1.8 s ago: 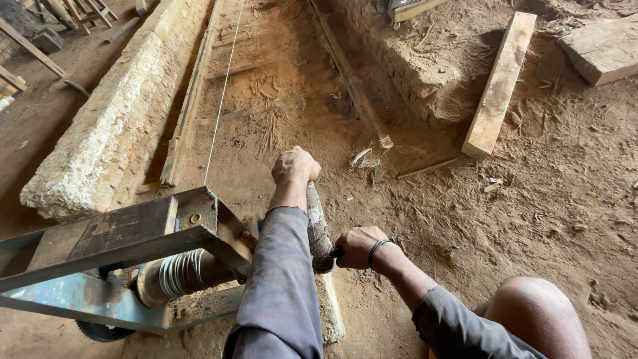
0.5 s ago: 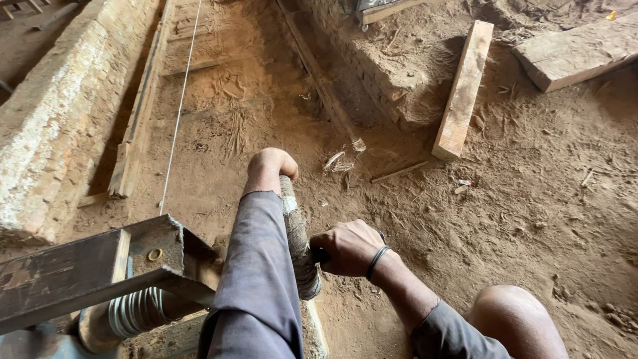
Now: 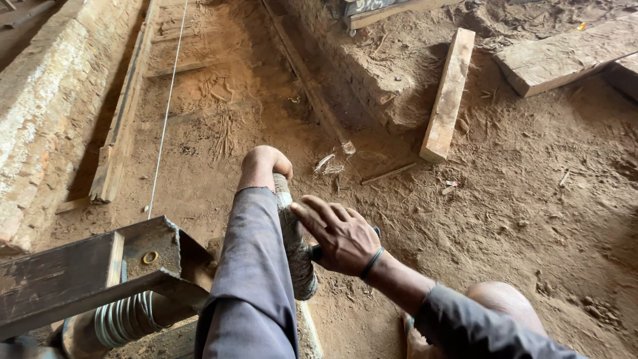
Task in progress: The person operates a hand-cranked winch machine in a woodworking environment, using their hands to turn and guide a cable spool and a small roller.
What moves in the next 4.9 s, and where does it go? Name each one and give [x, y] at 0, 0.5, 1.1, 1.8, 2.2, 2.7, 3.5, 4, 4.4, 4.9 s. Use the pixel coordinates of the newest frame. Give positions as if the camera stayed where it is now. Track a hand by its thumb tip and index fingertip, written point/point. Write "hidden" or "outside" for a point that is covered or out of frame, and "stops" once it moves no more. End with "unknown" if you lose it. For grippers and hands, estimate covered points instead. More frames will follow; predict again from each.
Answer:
cloth-wrapped winch crank wheel with black handle: [293, 237] [294, 231] [301, 232] [294, 231] [292, 232] [287, 231] [284, 230] [285, 230] [284, 228] [287, 223]
left hand: [286, 174]/[278, 176] [284, 163]/[274, 163] [301, 294]/[283, 267] [315, 286]/[314, 280] [310, 275]/[308, 274] [303, 264]/[307, 261] [297, 246]/[307, 265] [302, 249]/[305, 256] [315, 255]/[299, 253] [319, 261]/[287, 238]
right hand: [309, 249]/[294, 205] [311, 246]/[294, 195] [312, 245]/[295, 191] [311, 240]/[294, 189] [306, 223]/[289, 182] [293, 211]/[284, 175] [286, 196]/[277, 171] [285, 189]/[281, 170] [285, 187]/[282, 168] [286, 179]/[288, 162]

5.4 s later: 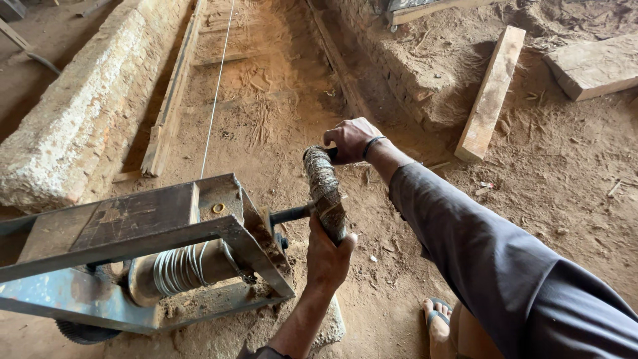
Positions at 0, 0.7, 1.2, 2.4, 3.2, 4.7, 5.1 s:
cloth-wrapped winch crank wheel with black handle: [325, 201] [324, 205] [323, 203] [331, 211] [326, 217] [320, 223] [323, 217]
left hand: [351, 237]/[314, 208] [347, 238]/[310, 206] [363, 223]/[323, 192] [345, 192]/[319, 157] [328, 174]/[309, 152] [326, 168]/[318, 171] [333, 165]/[309, 149]
right hand: [328, 159]/[330, 144] [323, 160]/[329, 144] [320, 161]/[325, 148] [328, 171]/[336, 164] [332, 183]/[337, 186] [337, 212]/[343, 214] [337, 211]/[343, 215]

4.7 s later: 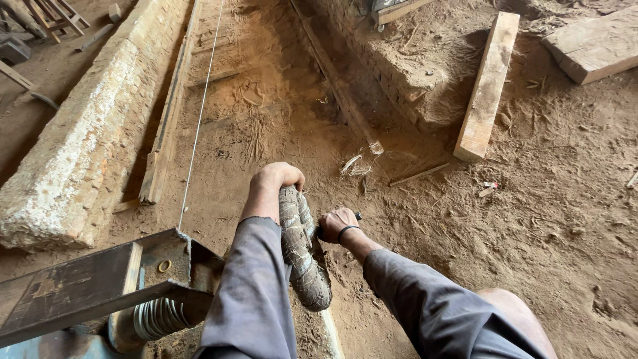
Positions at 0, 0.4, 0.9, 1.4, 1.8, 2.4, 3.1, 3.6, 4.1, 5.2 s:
left hand: [300, 188]/[294, 191] [299, 189]/[275, 174] [294, 223]/[264, 188] [288, 215]/[265, 179] [294, 218]/[266, 185] [307, 239]/[271, 217] [313, 240]/[274, 211] [298, 220]/[271, 187] [297, 212]/[273, 182] [296, 194]/[284, 183]
right hand: [321, 229]/[329, 231] [322, 228]/[330, 231] [319, 233]/[327, 235] [324, 242]/[332, 243] [326, 250]/[333, 250] [332, 262]/[341, 262] [338, 275]/[345, 274] [337, 285]/[345, 283] [340, 292]/[347, 287] [342, 291]/[347, 290]

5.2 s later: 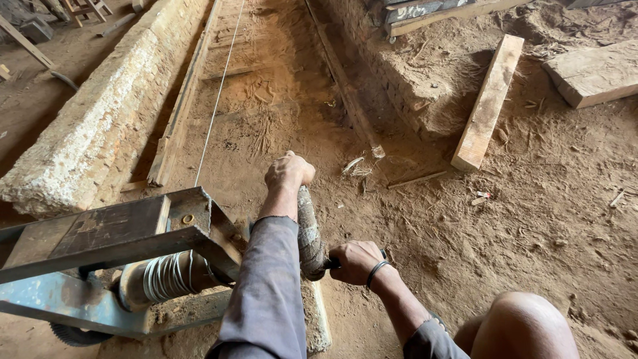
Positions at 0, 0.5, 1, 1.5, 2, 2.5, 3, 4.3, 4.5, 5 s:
cloth-wrapped winch crank wheel with black handle: [307, 221] [304, 222] [304, 220] [302, 220] [300, 220] [297, 218] [297, 218] [288, 214] stops
left hand: [302, 175]/[291, 166] [303, 173]/[296, 173] [305, 175]/[299, 180] [306, 172]/[301, 177] [307, 174]/[301, 177] [292, 147]/[289, 155] [280, 211]/[282, 213] [310, 240]/[284, 226] [310, 239]/[278, 221] [312, 242]/[271, 220]
right hand: [336, 267]/[341, 266] [331, 256]/[338, 262] [326, 252]/[330, 248] [313, 240]/[317, 226] [305, 235]/[294, 190] [304, 223]/[294, 180] [307, 209]/[294, 170] [293, 182]/[285, 161] [294, 178]/[287, 161] [297, 176]/[292, 159]

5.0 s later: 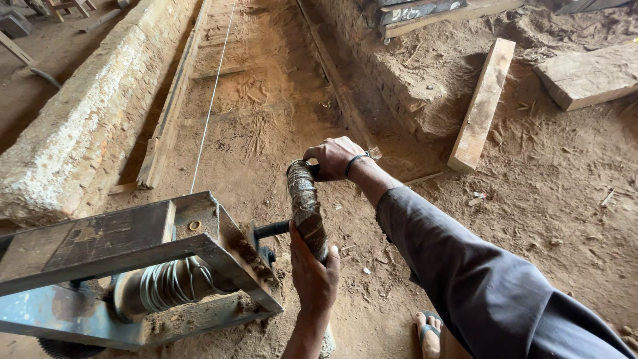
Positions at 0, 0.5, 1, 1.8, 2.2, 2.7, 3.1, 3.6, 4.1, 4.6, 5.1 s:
cloth-wrapped winch crank wheel with black handle: [308, 217] [312, 215] [310, 216] [312, 221] [313, 226] [312, 229] [311, 232] [313, 227] stops
left hand: [333, 246]/[291, 223] [336, 250]/[298, 222] [343, 240]/[311, 215] [324, 209]/[302, 177] [319, 196]/[297, 164] [313, 180]/[295, 159] [312, 174]/[297, 169] [313, 189]/[293, 173] [325, 225]/[301, 201] [334, 232]/[306, 209] [350, 237]/[308, 210]
right hand: [313, 177]/[306, 160] [312, 171]/[313, 159] [316, 173]/[313, 164] [316, 181]/[319, 176] [316, 188]/[326, 190] [324, 203]/[328, 205] [326, 218]/[330, 219] [328, 230]/[334, 233] [335, 243]/[337, 242] [340, 254]/[341, 252] [333, 262]/[344, 263]

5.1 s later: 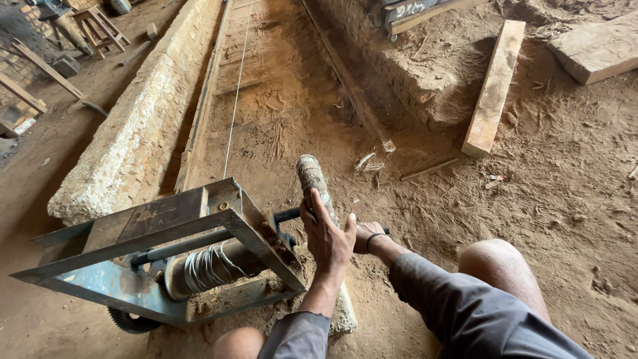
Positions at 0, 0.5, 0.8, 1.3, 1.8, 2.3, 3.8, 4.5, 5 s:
left hand: [351, 213]/[311, 190] [327, 192]/[299, 165] [319, 182]/[297, 154] [315, 176]/[298, 156] [315, 169]/[306, 166] [318, 168]/[312, 169] [305, 188]/[296, 176] [320, 238]/[293, 205] [326, 244]/[297, 202]
right hand: [343, 243]/[354, 244] [357, 250]/[357, 249] [356, 249]/[357, 249] [358, 246]/[359, 248] [355, 241]/[354, 246] [347, 233]/[350, 236] [323, 190]/[332, 184] [316, 175]/[329, 173] [314, 165]/[324, 164]

